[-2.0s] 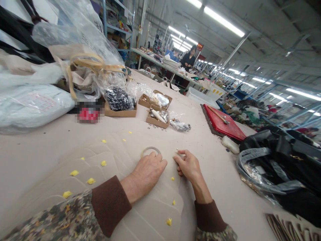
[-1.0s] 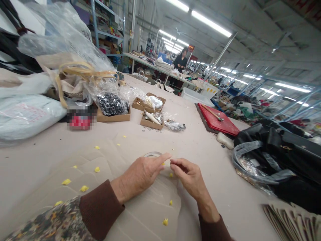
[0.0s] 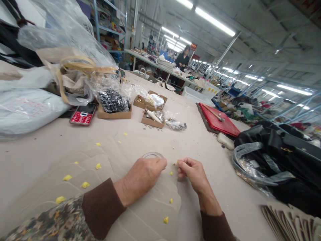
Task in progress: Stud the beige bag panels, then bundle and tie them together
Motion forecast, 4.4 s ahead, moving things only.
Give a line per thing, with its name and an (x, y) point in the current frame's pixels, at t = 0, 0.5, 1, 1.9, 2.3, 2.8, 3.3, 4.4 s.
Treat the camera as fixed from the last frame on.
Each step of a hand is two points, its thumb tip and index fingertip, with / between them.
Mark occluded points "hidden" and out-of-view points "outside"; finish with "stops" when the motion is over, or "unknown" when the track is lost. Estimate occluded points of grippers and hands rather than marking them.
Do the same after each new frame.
thin roll of yellow tape: (153, 159) (151, 156) (150, 157) (155, 157) (154, 156) (149, 154) (148, 155) (152, 157)
left hand: (162, 166)/(161, 172) (159, 169)/(159, 171) (157, 167)/(159, 171) (163, 166)/(170, 157) (162, 164)/(162, 170) (155, 164)/(158, 167) (155, 164)/(157, 168) (161, 169)/(161, 167)
right hand: (176, 161)/(177, 165) (174, 163)/(175, 167) (176, 164)/(174, 168) (171, 166)/(166, 168) (167, 164)/(167, 168) (176, 155)/(177, 158) (174, 156)/(175, 157) (174, 154)/(174, 157)

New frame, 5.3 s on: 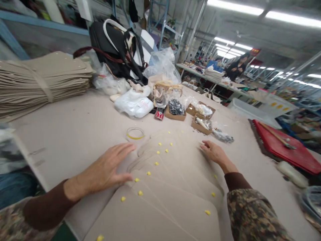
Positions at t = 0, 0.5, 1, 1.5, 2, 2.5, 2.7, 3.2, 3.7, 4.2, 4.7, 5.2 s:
stack of beige bag panels: (163, 208) (164, 196) (162, 197) (159, 207) (145, 206) (146, 200) (148, 198) (161, 195) (143, 200) (133, 207) (135, 216) (144, 206)
stack of beige bag panels: (176, 147) (176, 147) (176, 147) (176, 147) (176, 147) (176, 147) (176, 147) (176, 147) (147, 146) (141, 146) (143, 151) (132, 145)
left hand: (132, 174)/(135, 148) (117, 238)/(123, 188) (118, 234)/(123, 186) (121, 231)/(122, 184) (119, 226)/(121, 188) (120, 219)/(121, 185) (122, 211)/(126, 182) (125, 210)/(125, 180) (123, 218)/(115, 178) (124, 221)/(114, 184) (110, 226)/(111, 200) (133, 174)/(133, 162)
right hand: (202, 146)/(202, 143) (190, 145)/(193, 149) (182, 162)/(188, 162) (178, 174)/(180, 160) (170, 217)/(169, 189) (168, 212)/(175, 216) (171, 196)/(179, 201) (176, 161)/(180, 158) (164, 238)/(161, 181) outside/(153, 185) outside/(154, 184) (181, 193)/(159, 159)

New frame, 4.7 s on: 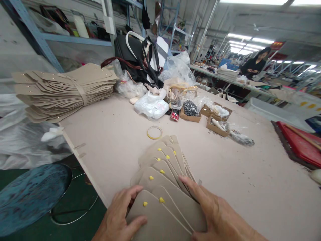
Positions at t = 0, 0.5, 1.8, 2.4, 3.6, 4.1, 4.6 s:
stack of beige bag panels: (166, 204) (177, 193) (168, 182) (238, 218) outside outside outside
stack of beige bag panels: (166, 149) (190, 188) stops
left hand: (141, 212)/(141, 190) (159, 169)/(158, 157) (155, 181)/(158, 167) outside/(179, 164) outside/(218, 211) outside/(216, 209) outside/(215, 210)
right hand: (200, 233)/(178, 179) (205, 188)/(182, 156) (180, 207)/(175, 187) outside outside outside outside

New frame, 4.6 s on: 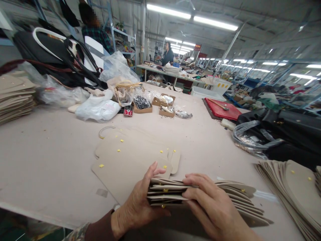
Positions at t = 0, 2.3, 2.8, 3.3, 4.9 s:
stack of beige bag panels: (193, 201) (198, 198) (198, 201) (194, 197) (283, 195)
left hand: (169, 218)/(153, 163) (166, 208)/(166, 178) (164, 210)/(166, 185) (168, 208)/(168, 184) unknown
right hand: (191, 199)/(186, 201) (248, 181)/(240, 175) (248, 181)/(240, 176) (249, 182)/(235, 172) outside

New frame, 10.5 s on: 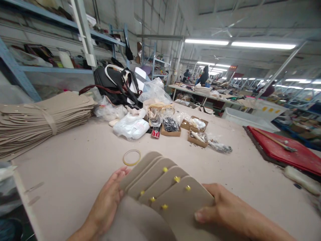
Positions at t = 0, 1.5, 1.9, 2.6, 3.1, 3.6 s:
stack of beige bag panels: (168, 197) (183, 220) (194, 234) (208, 237) (215, 238) (215, 240)
left hand: (127, 175)/(129, 170) (150, 220)/(137, 167) outside/(151, 175) outside/(161, 171) (164, 227)/(167, 181) (162, 221)/(168, 183)
right hand: (197, 222)/(190, 211) (204, 234)/(188, 186) outside/(186, 194) (200, 230)/(187, 194) (207, 228)/(201, 233) outside

